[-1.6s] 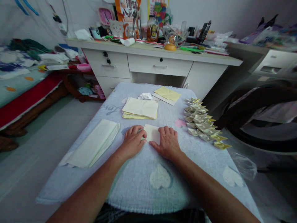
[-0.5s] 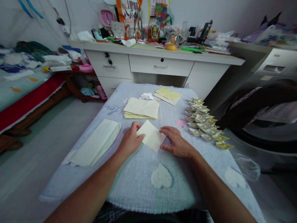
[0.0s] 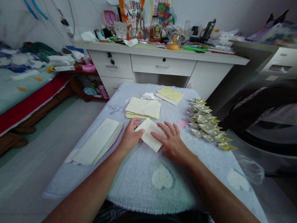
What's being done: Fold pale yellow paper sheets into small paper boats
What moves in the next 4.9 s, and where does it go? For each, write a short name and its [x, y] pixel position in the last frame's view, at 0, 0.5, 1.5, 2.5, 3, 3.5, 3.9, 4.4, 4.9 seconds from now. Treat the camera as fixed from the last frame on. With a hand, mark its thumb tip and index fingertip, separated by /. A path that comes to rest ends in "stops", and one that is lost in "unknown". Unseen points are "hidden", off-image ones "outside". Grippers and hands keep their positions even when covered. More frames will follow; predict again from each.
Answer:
pale yellow folded paper sheet: [150, 134] [154, 132] [157, 141] [160, 138] [160, 134] [161, 131] [161, 133] [161, 133] [162, 130]
left hand: [145, 130]/[142, 121] [151, 133]/[145, 119] [147, 135]/[144, 134] [153, 137]/[147, 122] [152, 139]/[152, 133] [151, 139]/[153, 133] [152, 137]/[155, 137] [152, 138]/[154, 137] [154, 136]/[150, 127]
right hand: [166, 146]/[152, 134] [160, 147]/[153, 144] [167, 157]/[165, 154] [170, 140]/[171, 130] [169, 140]/[168, 135] [170, 139]/[169, 135] [171, 139]/[170, 138] [173, 140]/[170, 140] [171, 142]/[169, 139]

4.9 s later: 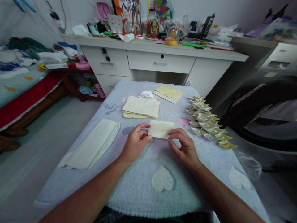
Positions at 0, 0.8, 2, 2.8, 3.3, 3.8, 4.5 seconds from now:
pale yellow folded paper sheet: [161, 130] [164, 135] [160, 138] stops
left hand: [153, 136]/[149, 126] [151, 139]/[156, 133] [149, 138]/[150, 128] [153, 147]/[155, 147] [154, 144]/[153, 146] stops
right hand: [171, 142]/[169, 139] [173, 139]/[171, 141] [163, 156]/[163, 155] [164, 148]/[166, 151] [164, 144]/[168, 148] stops

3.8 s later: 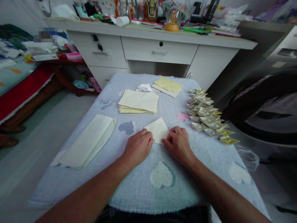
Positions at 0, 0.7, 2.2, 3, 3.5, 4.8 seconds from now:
left hand: [152, 140]/[151, 143] [152, 139]/[152, 142] [154, 150]/[161, 145] [147, 153]/[155, 148] [149, 153]/[154, 149] [158, 141]/[158, 144]
right hand: [164, 139]/[168, 143] [164, 138]/[168, 142] [165, 138]/[168, 139] [163, 141]/[158, 139] [160, 152]/[155, 141] [170, 134]/[167, 132]

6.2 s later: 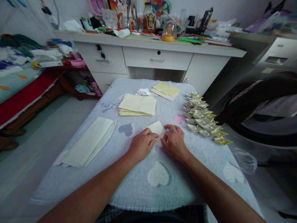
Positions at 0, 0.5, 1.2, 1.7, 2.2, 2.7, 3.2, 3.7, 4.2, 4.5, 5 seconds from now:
pale yellow folded paper sheet: [157, 133] [157, 133] [159, 134] [159, 135] [158, 131] [160, 144] [158, 145] stops
left hand: [154, 141]/[159, 137] [155, 141]/[161, 139] [153, 143]/[162, 140] [153, 141]/[154, 129] [153, 136]/[145, 117] [155, 137]/[153, 128] [154, 141]/[156, 133] [154, 141]/[156, 134] [154, 141]/[156, 133] [154, 141]/[157, 132] [154, 141]/[158, 134]
right hand: [162, 139]/[164, 142] [161, 139]/[164, 134] [169, 146]/[171, 127] [160, 130]/[159, 116] [162, 124]/[166, 125] [163, 132]/[164, 126] [162, 136]/[161, 133] [164, 143]/[160, 143] [162, 145]/[159, 147] stops

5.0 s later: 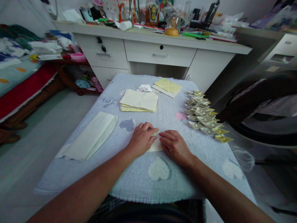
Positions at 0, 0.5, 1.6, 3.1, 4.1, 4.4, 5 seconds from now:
right hand: [162, 142]/[159, 143] [162, 143]/[159, 143] [162, 144]/[159, 144] [164, 143]/[158, 143] [163, 143]/[159, 142] [167, 146]/[162, 144] [180, 154]/[174, 151]

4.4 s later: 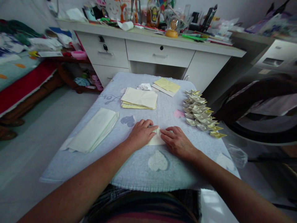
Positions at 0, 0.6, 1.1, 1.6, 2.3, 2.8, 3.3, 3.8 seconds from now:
left hand: [154, 133]/[158, 128] [154, 133]/[158, 128] [154, 135]/[157, 129] [155, 149]/[155, 138] [155, 145]/[154, 140] [154, 147]/[156, 141] [153, 140]/[155, 141] [154, 140]/[154, 142]
right hand: [166, 141]/[161, 139] [178, 148]/[172, 145] [161, 145]/[157, 137] [160, 146]/[159, 138] [161, 145]/[160, 139] [163, 141]/[159, 141] [162, 140]/[160, 141] [159, 140]/[155, 141]

